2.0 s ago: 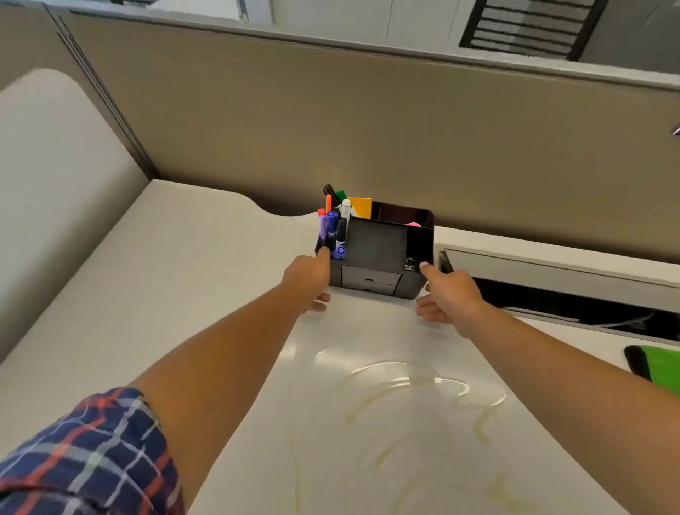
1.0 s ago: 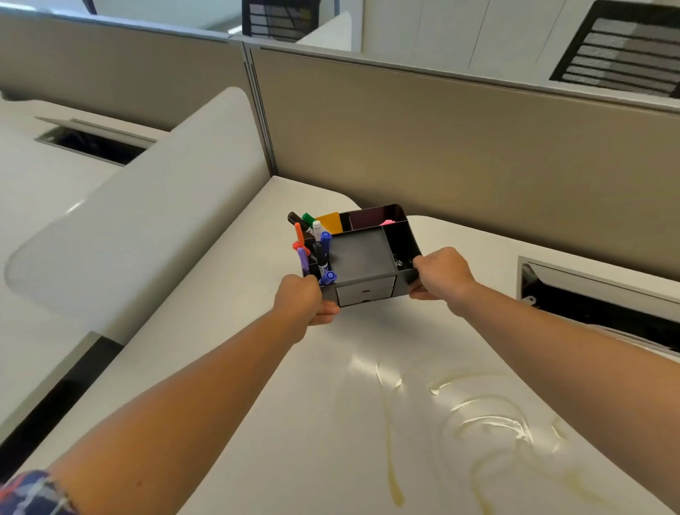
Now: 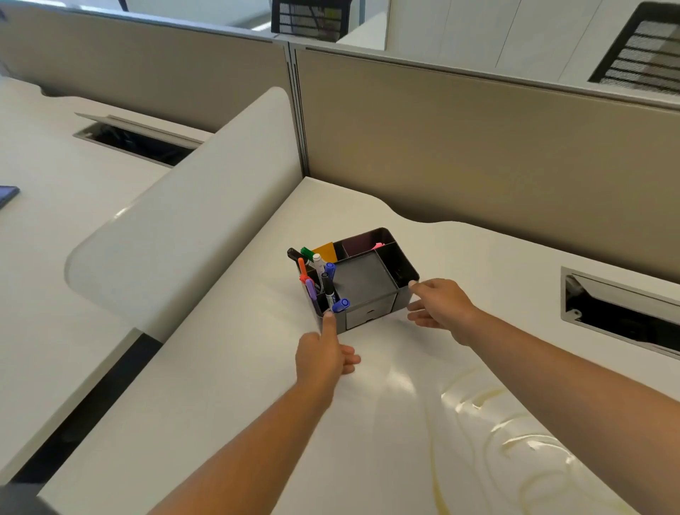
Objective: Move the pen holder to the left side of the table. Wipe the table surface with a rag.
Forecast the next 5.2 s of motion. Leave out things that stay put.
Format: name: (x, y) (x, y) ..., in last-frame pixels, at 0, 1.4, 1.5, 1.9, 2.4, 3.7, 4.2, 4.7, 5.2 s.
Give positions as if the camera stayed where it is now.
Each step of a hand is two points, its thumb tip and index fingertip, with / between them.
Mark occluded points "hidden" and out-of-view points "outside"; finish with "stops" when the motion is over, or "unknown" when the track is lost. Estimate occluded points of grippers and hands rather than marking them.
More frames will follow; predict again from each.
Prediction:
green rag with black trim: hidden outside outside outside outside outside (443, 397) (431, 506) (437, 375)
left hand: (324, 313)/(337, 338) outside outside outside outside (348, 439)/(348, 403) stops
right hand: (411, 284)/(412, 294) outside outside outside outside outside/(437, 506) (386, 393)/(398, 352) outside/(359, 472) (383, 373)/(398, 323)

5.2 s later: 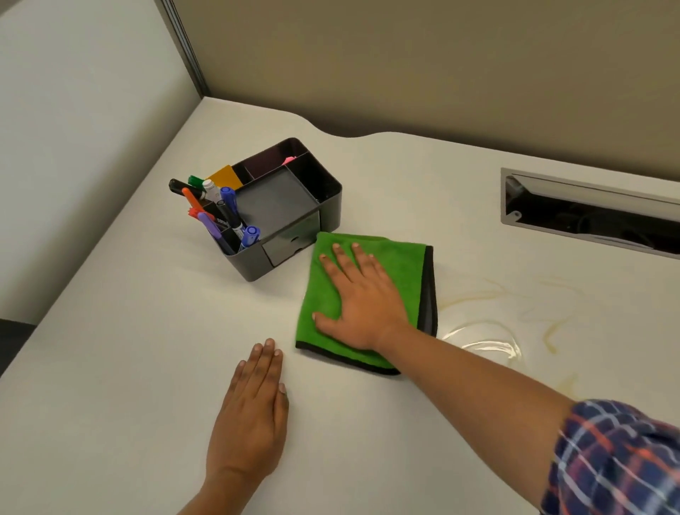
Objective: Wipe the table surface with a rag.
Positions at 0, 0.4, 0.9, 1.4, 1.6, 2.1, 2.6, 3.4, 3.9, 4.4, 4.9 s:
green rag with black trim: (369, 302) (390, 434) (433, 274) (477, 475) (488, 358) (537, 459) (584, 308) (631, 322) outside (615, 321) (411, 275)
right hand: (315, 311)/(328, 253) (325, 487)/(314, 403) (380, 278)/(397, 230) outside/(401, 440) (435, 380)/(431, 318) (473, 489)/(472, 402) (525, 311)/(536, 266) (567, 311)/(585, 273) (614, 489)/(655, 449) (568, 299)/(602, 276) (359, 292)/(366, 245)

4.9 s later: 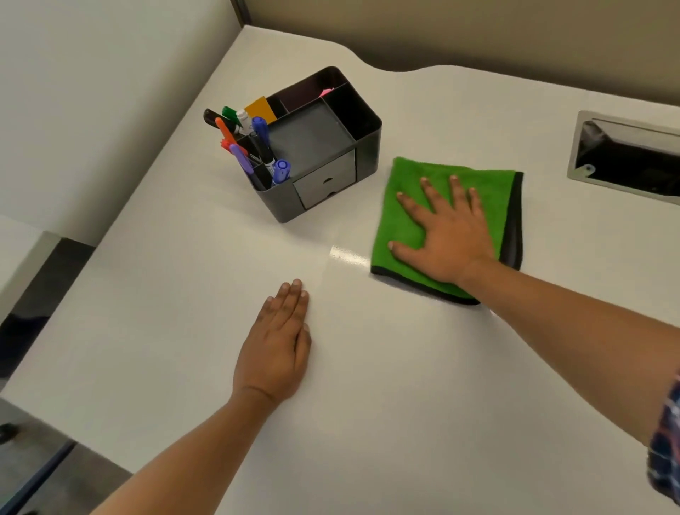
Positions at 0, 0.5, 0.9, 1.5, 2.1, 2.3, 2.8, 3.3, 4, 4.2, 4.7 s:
green rag with black trim: (448, 229) (377, 366) (509, 422) outside (562, 269) (554, 344) (454, 444) (392, 307) (404, 281) (501, 254) (654, 479)
right hand: (390, 242)/(402, 194) (332, 417)/(327, 345) (468, 436)/(487, 372) (677, 457)/outside (521, 272)/(546, 227) (518, 359)/(535, 300) (387, 505)/(401, 407) (339, 332)/(341, 270) (356, 304)/(366, 246) (454, 254)/(487, 202) (584, 470)/(627, 411)

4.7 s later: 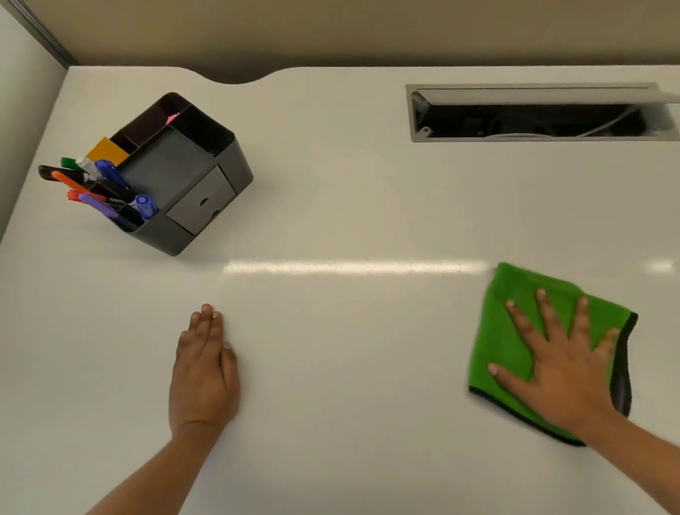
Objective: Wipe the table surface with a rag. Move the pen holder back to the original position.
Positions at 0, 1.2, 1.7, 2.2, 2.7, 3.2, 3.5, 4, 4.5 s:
black desk organizer with pens: (170, 173) (170, 173) (170, 173) (176, 178) (177, 173) (191, 178) (239, 128) (339, 80) (357, 85)
green rag with black trim: (552, 353) (379, 255) (402, 337) (397, 312) stops
left hand: (222, 345)/(215, 314) (233, 346)/(212, 311) (228, 353)/(200, 317) (123, 228)/(138, 241) (136, 220)/(155, 231) (143, 225)/(154, 228) (176, 168)/(191, 173) (272, 92)/(285, 108) (297, 92)/(307, 105)
right hand: (488, 367)/(506, 309) (319, 288)/(325, 232) (365, 375)/(371, 310) (340, 360)/(338, 338) (257, 158)/(251, 170) (248, 150)/(257, 164) (306, 114)/(306, 122) (408, 91)/(413, 90) (423, 96)/(423, 100)

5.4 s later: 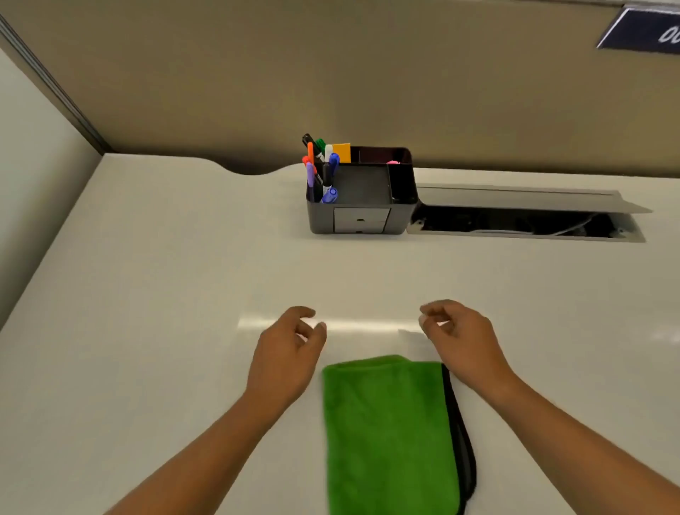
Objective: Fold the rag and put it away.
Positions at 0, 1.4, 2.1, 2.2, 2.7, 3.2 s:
green rag with black trim: (395, 437) (449, 486) (662, 397) (657, 385) (605, 291) (608, 301)
left hand: (322, 323)/(317, 315) (494, 506)/(523, 496) (665, 371)/(656, 354) (662, 352)/(653, 339) (620, 303)/(618, 269) (620, 315)/(618, 289)
right hand: (422, 318)/(419, 313) outside/(565, 513) outside outside (647, 297)/(661, 268) (649, 308)/(662, 285)

